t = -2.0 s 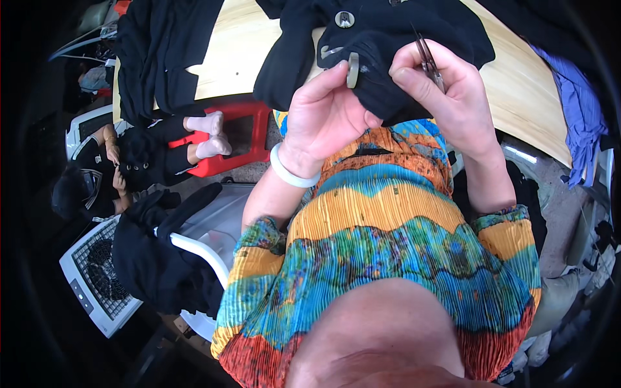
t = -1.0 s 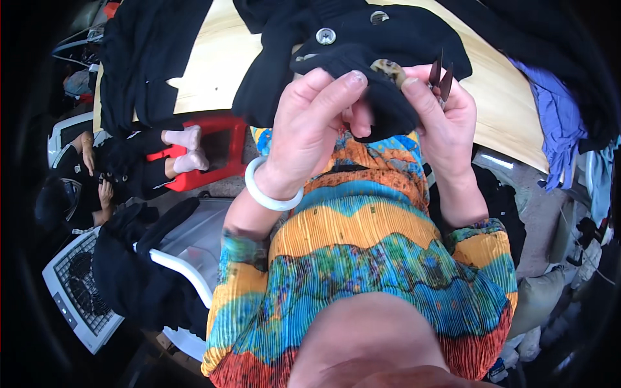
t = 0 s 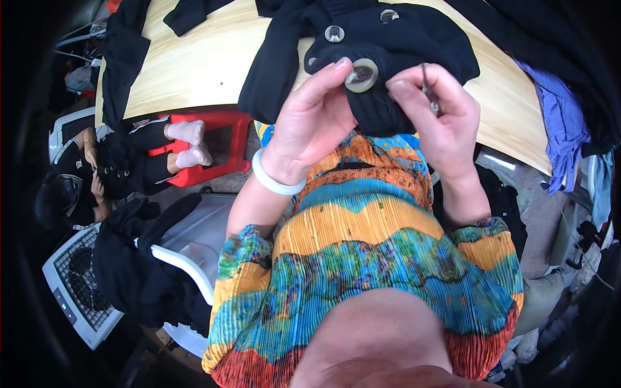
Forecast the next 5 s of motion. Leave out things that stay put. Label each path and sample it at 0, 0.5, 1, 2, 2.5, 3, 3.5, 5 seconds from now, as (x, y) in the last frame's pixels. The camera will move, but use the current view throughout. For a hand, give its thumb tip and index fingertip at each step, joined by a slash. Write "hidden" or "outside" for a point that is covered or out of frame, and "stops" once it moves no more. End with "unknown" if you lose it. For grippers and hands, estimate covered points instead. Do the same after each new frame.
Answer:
metal thread snips: (429, 89) (426, 114) (413, 109) (418, 81) (414, 109) (406, 111) (398, 107) (380, 99)
left hand: (334, 60)/(364, 61) (311, 59)/(344, 47) (338, 71)/(361, 68) (347, 102)/(363, 77) (338, 101)/(347, 68) (335, 104)/(342, 69) (340, 108)/(345, 72) (331, 97)/(342, 72)
right hand: (391, 90)/(395, 83) (388, 110)/(387, 91) (390, 107)/(395, 87) (419, 72)/(411, 58) (408, 126)/(405, 94) (395, 123)/(397, 101) (384, 118)/(389, 96) (376, 106)/(378, 89)

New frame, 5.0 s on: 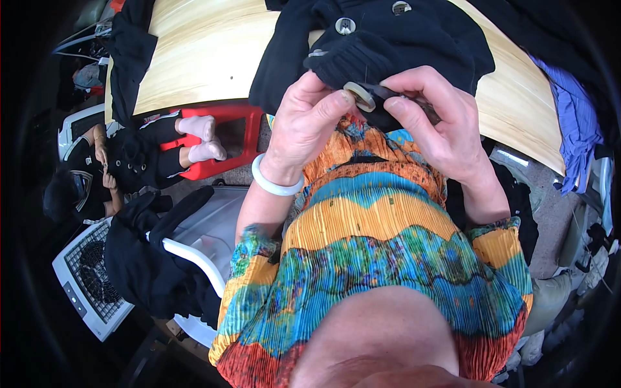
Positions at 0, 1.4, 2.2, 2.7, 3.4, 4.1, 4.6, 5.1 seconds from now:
metal thread snips: (393, 94) (433, 41) (569, 111) hidden hidden hidden hidden hidden
black buttoned cardigan: (380, 41) (348, 29) (434, 44) (521, 69) outside outside hidden hidden
left hand: (343, 92)/(353, 67) (420, 148)/(424, 133) (365, 30)/(360, 11) (369, 8)/outside unknown
right hand: (389, 102)/(391, 85) (411, 41)/(418, 15) (541, 98)/(552, 94) unknown

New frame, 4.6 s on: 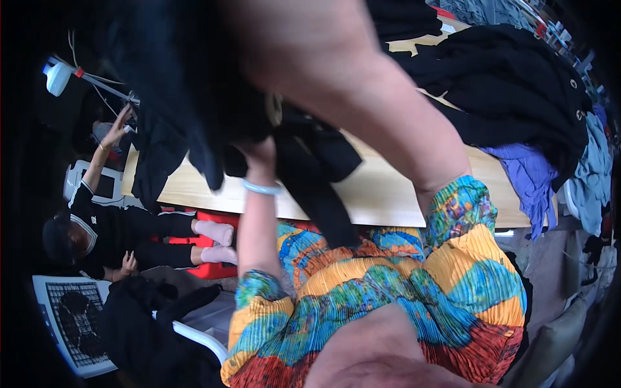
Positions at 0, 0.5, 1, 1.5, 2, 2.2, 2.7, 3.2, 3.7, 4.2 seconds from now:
metal thread snips: hidden hidden hidden (253, 76) (361, 148) (358, 145) (441, 158) (551, 217) hidden hidden
black buttoned cardigan: (204, 78) (284, 42) (206, 73) (172, 121) (203, 108) (203, 109) (196, 110) stops
left hand: (253, 116)/(235, 106) (270, 105)/(225, 85) (302, 165)/(230, 123) (221, 120)/(198, 116) (212, 128)/(206, 121) (208, 130)/(201, 119) (350, 204)/(353, 177) (358, 202)/(355, 183) stops
right hand: outside outside outside (243, 86)/(251, 80) (361, 153)/(363, 143) (355, 150)/(360, 141) (439, 155)/(447, 154) (549, 215)/(552, 218) (543, 197)/(545, 199) (569, 87)/(592, 85)

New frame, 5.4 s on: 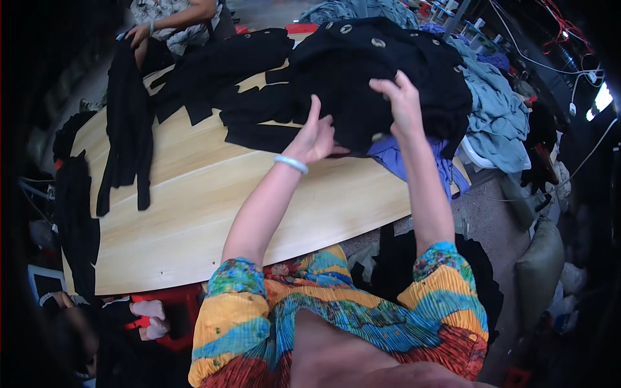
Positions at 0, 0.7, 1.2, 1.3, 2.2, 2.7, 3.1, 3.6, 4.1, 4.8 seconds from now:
black buttoned cardigan: (359, 87) (281, 163) (259, 167) (247, 178) (267, 200) (254, 212) (239, 205) (224, 201) (235, 209) (258, 212)
pile of black buttoned cardigans: (325, 97) (241, 166) (227, 162) (213, 175) (161, 218) (158, 233) stops
left hand: (312, 99)/(347, 115) (235, 172)/(255, 176) (233, 149)/(242, 149) (224, 165)/(229, 160) (219, 205)/(215, 192) (165, 216)/(173, 219) (147, 191)/(149, 188) (109, 189)/(118, 189) (112, 180)/(120, 178) (170, 229)/(172, 231)
right hand: (373, 86)/(380, 83) (331, 152)/(341, 144) (251, 207)/(247, 200) (228, 226)/(225, 230) (307, 163)/(316, 153) (249, 192)/(244, 183) (211, 241)/(202, 236) (200, 270)/(183, 258) (190, 280)/(172, 272) (199, 263)/(193, 257)

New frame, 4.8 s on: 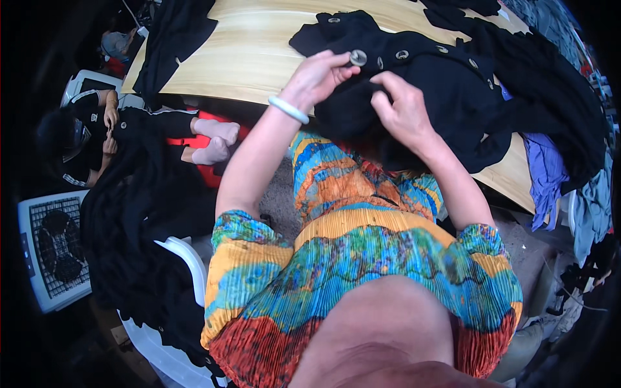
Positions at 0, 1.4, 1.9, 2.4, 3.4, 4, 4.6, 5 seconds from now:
black buttoned cardigan: (417, 102) (419, 104) (415, 104) (417, 105) (409, 82) (440, 91) (401, 88) (437, 81)
left hand: (345, 48)/(344, 52) (355, 97)/(351, 83) (356, 96)/(349, 84) (349, 93)/(344, 83) (300, 27)/(309, 19) (275, 39)/(287, 31) (268, 40)/(279, 32) (283, 51)/(293, 40)
right hand: (375, 94)/(372, 85) (361, 89)/(363, 85) (369, 92)/(371, 89) (365, 90)/(363, 94) (407, 88)/(402, 74) (540, 105)/(539, 102) (468, 80)/(468, 64) (565, 100)/(564, 77)

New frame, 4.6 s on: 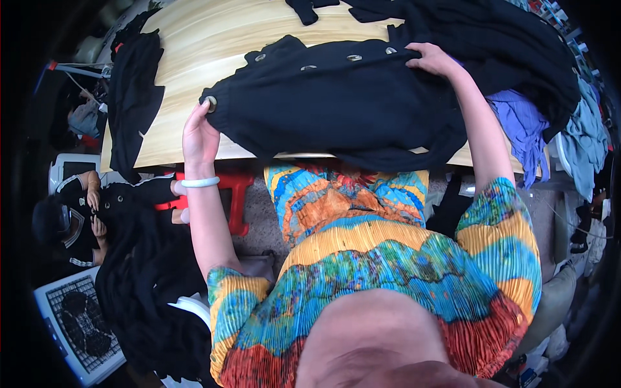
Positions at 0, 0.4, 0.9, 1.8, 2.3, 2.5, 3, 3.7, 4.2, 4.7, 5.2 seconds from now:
black buttoned cardigan: (340, 102) (363, 88) (358, 117) (365, 116) (366, 116) (365, 118) (368, 116) (365, 119) (365, 121) (371, 117) (373, 116)
left hand: (202, 103)/(209, 92) (212, 116)/(218, 102) (294, 133)/(292, 134) (330, 98)/(323, 94) (334, 97)/(325, 92) (336, 99)/(329, 99) (339, 104)/(333, 102) (334, 110)/(336, 94) (334, 111)/(337, 95) (362, 85)/(357, 73) (363, 82)/(360, 76)
right hand: (410, 65)/(406, 49) (514, 47)/(506, 23) (355, 108)/(352, 97) (354, 116)/(349, 111) (356, 117)/(350, 109) (353, 117)/(348, 109) (350, 115)/(346, 101) (351, 112)/(352, 107) (348, 106)/(349, 101) (386, 110)/(383, 104) (383, 104)/(380, 95)

